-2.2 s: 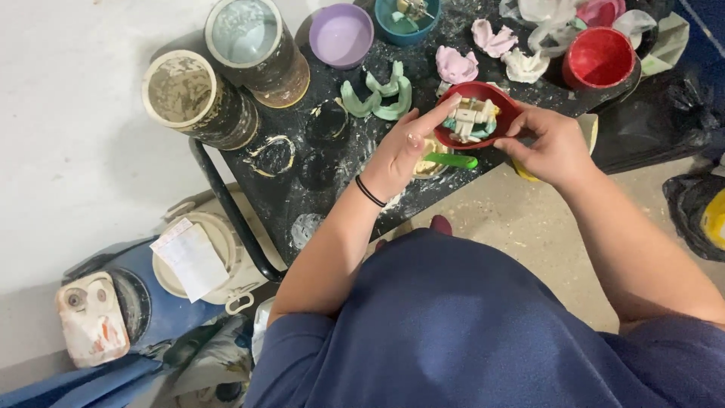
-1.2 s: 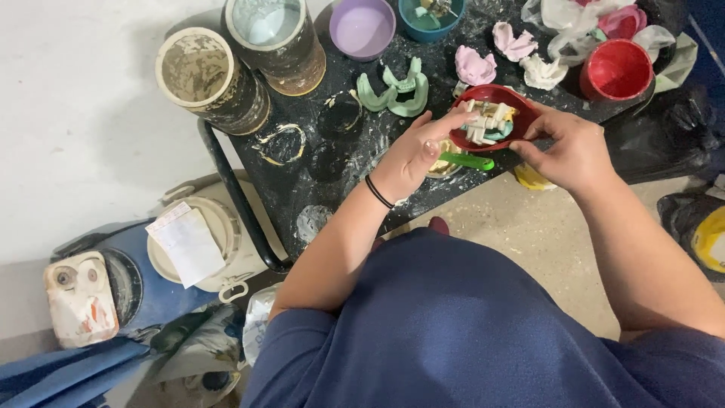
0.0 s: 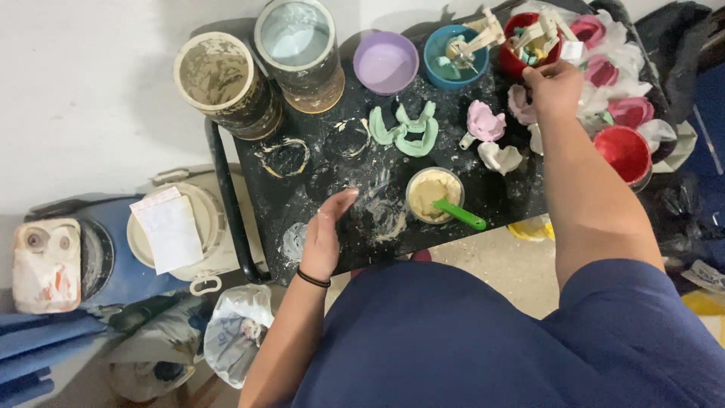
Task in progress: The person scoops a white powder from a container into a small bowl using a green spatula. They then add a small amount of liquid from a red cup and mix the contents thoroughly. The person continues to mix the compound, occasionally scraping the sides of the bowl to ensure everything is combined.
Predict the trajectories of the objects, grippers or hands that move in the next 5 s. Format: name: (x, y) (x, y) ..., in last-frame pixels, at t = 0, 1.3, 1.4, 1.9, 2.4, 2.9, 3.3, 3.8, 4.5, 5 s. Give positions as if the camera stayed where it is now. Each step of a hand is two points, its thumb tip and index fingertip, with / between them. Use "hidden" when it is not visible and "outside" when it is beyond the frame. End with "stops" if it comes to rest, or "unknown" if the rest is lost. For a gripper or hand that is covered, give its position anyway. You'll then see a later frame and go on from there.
red bowl holding a dental articulator: (530, 45) hidden hidden hidden (525, 73) stops
purple bowl: (386, 62) (386, 62) (386, 62) (386, 62) (386, 62) (386, 62) (386, 62) (385, 63) (472, 148) (478, 173)
left hand: (323, 213)/(355, 194) (437, 225)/(432, 164) (437, 225)/(432, 164) (438, 220)/(430, 163) (437, 220)/(429, 164) (440, 220)/(429, 163) (432, 225)/(432, 163) (393, 250)/(377, 198) (384, 257)/(379, 225) (395, 257)/(394, 229)
right hand: (527, 68)/(533, 75) (437, 226)/(436, 213) (431, 219)/(430, 205) (438, 211)/(443, 201) (436, 215)/(437, 208) (434, 210)/(435, 204) (474, 204)/(448, 200) (394, 96)/(397, 81) (488, 188)/(498, 171) (497, 206)/(510, 195)

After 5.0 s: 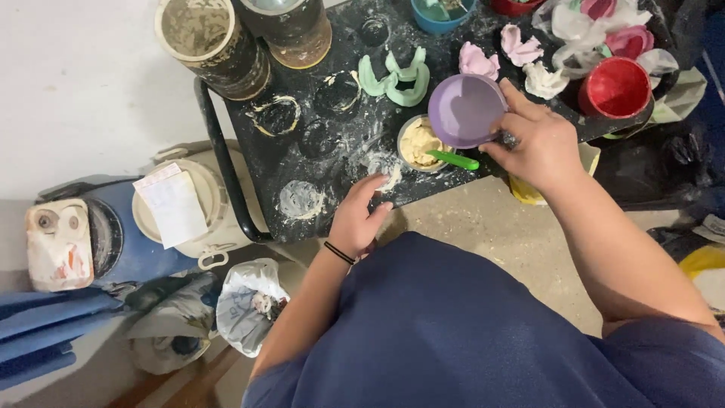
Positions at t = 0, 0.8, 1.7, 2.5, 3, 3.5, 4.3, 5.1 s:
green spatula: (453, 160) (453, 160) (453, 160) (452, 169) (468, 152) (456, 122) (449, 156) (469, 131)
purple bowl: (467, 111) (464, 112) (377, 13) stops
left hand: (387, 203)/(385, 175) (387, 207)/(384, 181) (349, 213)/(346, 192) (432, 174)/(409, 109) (434, 175)/(414, 112) stops
right hand: (489, 145)/(501, 132) (486, 144)/(499, 134) (391, 42)/(396, 38) (439, 168)/(430, 154) (446, 159)/(443, 150) (436, 134)/(432, 125) (426, 169)/(427, 160) (445, 138)/(443, 136)

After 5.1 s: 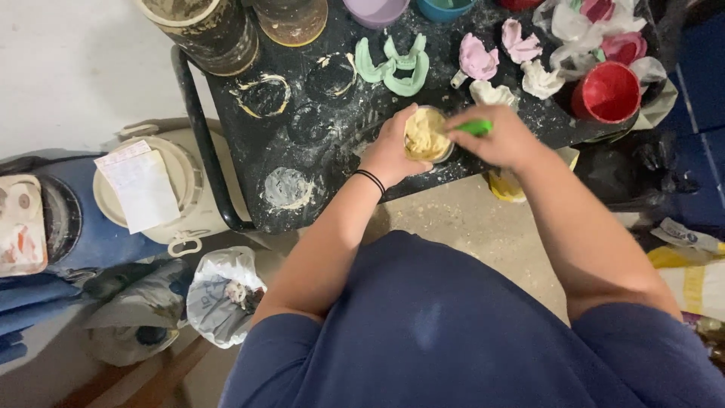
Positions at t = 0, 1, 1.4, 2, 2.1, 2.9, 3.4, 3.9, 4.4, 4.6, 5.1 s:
small mixing bowl of yellowish plaster: (427, 135) (426, 137) (410, 129) (417, 133) (418, 134) (409, 124) (417, 128) (417, 123) (422, 125) (427, 127) (438, 130)
green spatula: (469, 128) (464, 119) (431, 123) (437, 103) (434, 104) (422, 132) (423, 112) hidden hidden hidden hidden
left hand: (431, 167)/(415, 106) (424, 172)/(412, 101) (378, 117)/(394, 90) (396, 112)/(419, 100) (398, 113)/(418, 100) (384, 100)/(398, 93) (391, 105)/(407, 98) (397, 105)/(405, 100) (401, 106)/(413, 102) (402, 101)/(419, 98) (413, 103)/(428, 97)
right hand: (445, 134)/(442, 132) (453, 114)/(455, 110) (450, 124)/(447, 121) (477, 93)/(458, 91) (468, 96)/(451, 91) (441, 139)/(450, 153) (446, 116)/(451, 133) (455, 142)/(454, 160) (455, 142)/(454, 158) (478, 136)/(480, 155) (490, 127)/(488, 144)

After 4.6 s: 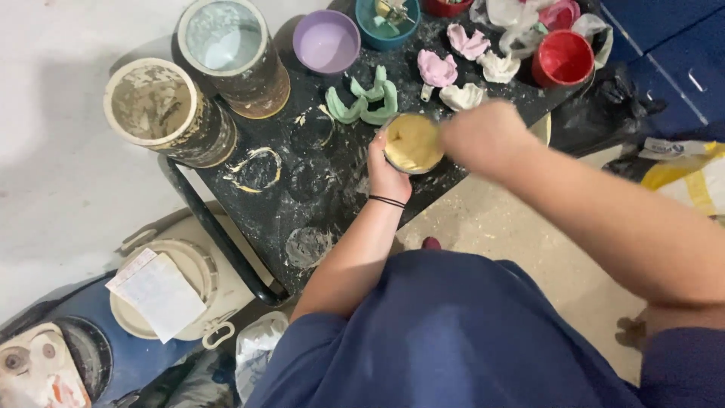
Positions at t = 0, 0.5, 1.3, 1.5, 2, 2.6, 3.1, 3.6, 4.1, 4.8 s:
small mixing bowl of yellowish plaster: (412, 143) (423, 142) (432, 144) (437, 146) (438, 142) (440, 146) (429, 141) (449, 136) (465, 150) (473, 142)
green spatula: hidden hidden hidden hidden hidden (463, 138) (471, 137) (538, 133) (529, 147) (526, 114)
left hand: (382, 129)/(395, 120) (393, 127)/(403, 116) (404, 127)/(413, 117) (409, 131)/(418, 122) (414, 129)/(420, 126) (415, 131)/(422, 126) (398, 125)/(409, 122) (411, 127)/(424, 121) (430, 147)/(430, 134) (445, 141)/(423, 101)
right hand: (465, 137)/(475, 153) (474, 125)/(478, 141) (480, 127)/(489, 141) (467, 133)/(478, 148) (470, 149)/(481, 154) (476, 126)/(490, 133) (496, 139)/(501, 126) (574, 131)/(562, 124) (550, 141)/(547, 142) (535, 121)/(499, 127)

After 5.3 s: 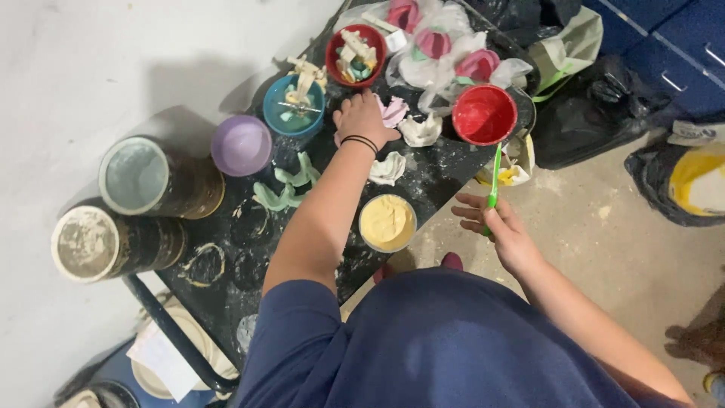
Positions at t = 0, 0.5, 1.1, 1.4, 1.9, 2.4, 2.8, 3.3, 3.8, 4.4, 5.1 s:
green spatula: (494, 187) (487, 174) (449, 165) (432, 177) (431, 183) (416, 227) (423, 236) (435, 218) (418, 269) (426, 268) (445, 273)
pink dental impression: (391, 111) (391, 123) (384, 202) (370, 223) (330, 251) (349, 256) (348, 251) (356, 253) (371, 245) (369, 248) (374, 253)
left hand: (397, 136)/(366, 92) (394, 147)/(370, 93) (401, 229)/(356, 175) (388, 240)/(342, 195) (361, 263)/(301, 229) (376, 267)/(327, 241) (374, 262)/(335, 236) (381, 265)/(320, 230) (393, 263)/(337, 226) (390, 264)/(334, 230) (392, 267)/(338, 234)
right hand: (490, 205)/(469, 203) (468, 202)/(462, 193) (400, 210)/(428, 203) (387, 224)/(412, 215) (451, 205)/(448, 192) (421, 231)/(413, 222) (431, 237)/(422, 231) (463, 214)/(454, 211) (431, 291)/(428, 270) (444, 289)/(438, 268) (450, 286)/(445, 270)

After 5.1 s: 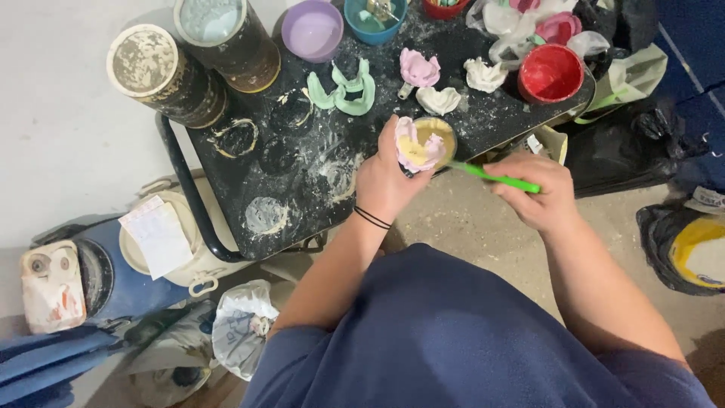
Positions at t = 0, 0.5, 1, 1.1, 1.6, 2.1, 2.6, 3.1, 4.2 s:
green spatula: (485, 173) (483, 171) (462, 138) stops
pink dental impression: (418, 146) (417, 146) (416, 160) (416, 159) (415, 162) (414, 160) (418, 160) stops
left hand: (428, 169)/(391, 117) (429, 171)/(391, 118) (431, 182)/(392, 137) (430, 180)/(394, 136) (427, 182)/(394, 138) (424, 180)/(393, 135) (427, 181)/(397, 136) stops
right hand: (486, 186)/(485, 172) (489, 183)/(489, 169) (462, 137)/(464, 133) (463, 133)/(462, 132) (462, 135)/(463, 135) (462, 136)/(461, 137) (460, 138)/(461, 138) (460, 138)/(460, 138) (462, 133)/(463, 133)

